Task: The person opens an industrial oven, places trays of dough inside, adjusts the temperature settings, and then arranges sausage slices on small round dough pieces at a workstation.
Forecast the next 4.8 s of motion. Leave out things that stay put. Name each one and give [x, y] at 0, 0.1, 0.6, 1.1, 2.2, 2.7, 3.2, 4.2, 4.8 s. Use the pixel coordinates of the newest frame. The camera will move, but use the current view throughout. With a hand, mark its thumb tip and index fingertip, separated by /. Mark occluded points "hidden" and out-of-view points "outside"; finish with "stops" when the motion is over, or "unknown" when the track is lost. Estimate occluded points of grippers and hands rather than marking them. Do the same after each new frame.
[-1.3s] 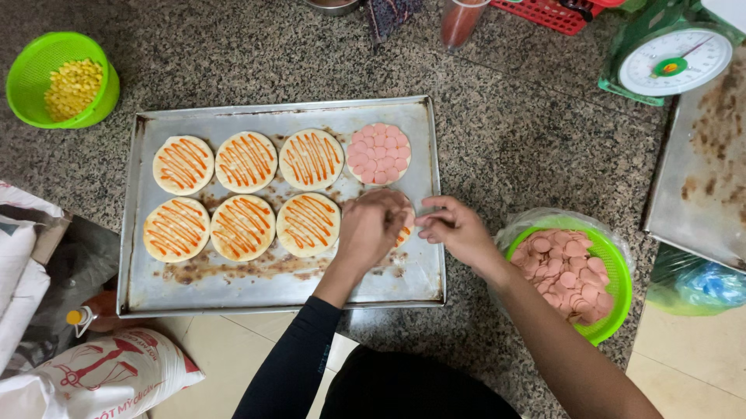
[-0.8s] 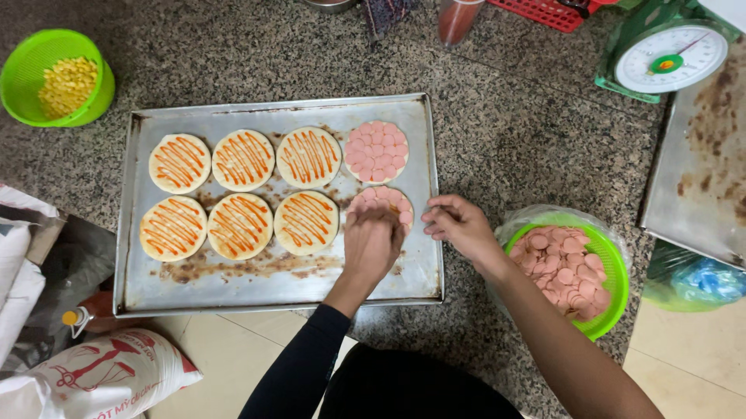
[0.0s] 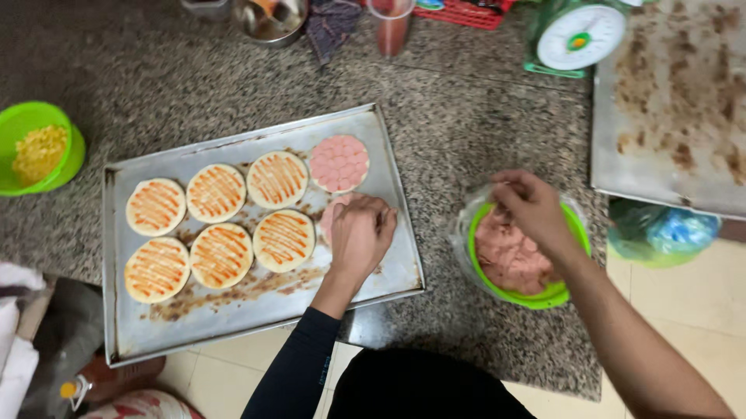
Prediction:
handful of pink sausage slices: hidden hidden hidden hidden [430, 225] [409, 227] [404, 227] [415, 229] [401, 231]
left hand: [394, 213]/[384, 222] [399, 216]/[387, 226] [423, 235]/[415, 233] [423, 233]/[414, 232] [410, 238]/[410, 219] [390, 230]/[391, 217] [384, 217]/[381, 212] [363, 240]/[358, 236] [382, 233]/[379, 231]
right hand: [499, 189]/[493, 184] [511, 195]/[506, 188] [462, 250]/[445, 226] [465, 214]/[451, 203] [434, 214]/[421, 210] [405, 203]/[393, 208] [402, 214]/[392, 215] [408, 223]/[402, 218] [398, 220]/[390, 224]

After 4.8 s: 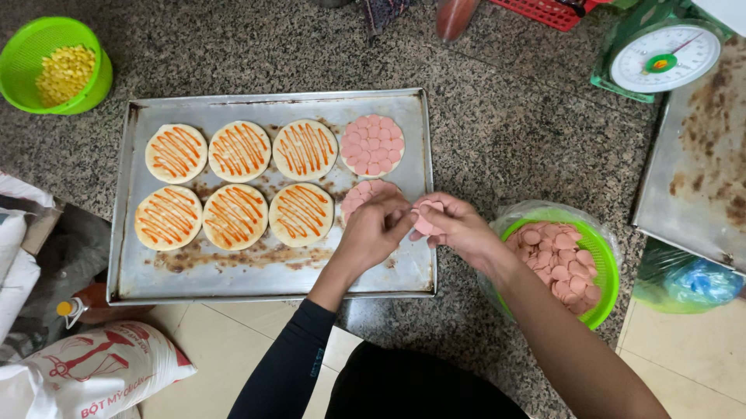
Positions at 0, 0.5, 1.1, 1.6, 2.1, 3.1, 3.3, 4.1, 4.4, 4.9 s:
handful of pink sausage slices: [427, 218] [425, 215] [434, 214] [438, 210] [429, 222] [433, 221] [432, 219] [438, 222] [442, 221] [508, 185]
left hand: [411, 218]/[407, 216] [404, 209]/[398, 210] [382, 205]/[382, 202] [380, 199]/[374, 199] [410, 212]/[410, 210] [385, 210]/[379, 203] [390, 206]/[381, 197] [391, 217]/[391, 215] [391, 210]/[385, 203] [358, 187]/[349, 193]
right hand: [425, 206]/[416, 209] [421, 213]/[415, 211] [425, 210]/[419, 207] [424, 213]/[422, 207] [428, 205]/[416, 211] [429, 213]/[422, 213] [427, 215]/[420, 212] [433, 204]/[426, 207] [436, 203]/[427, 207] [529, 159]/[502, 180]

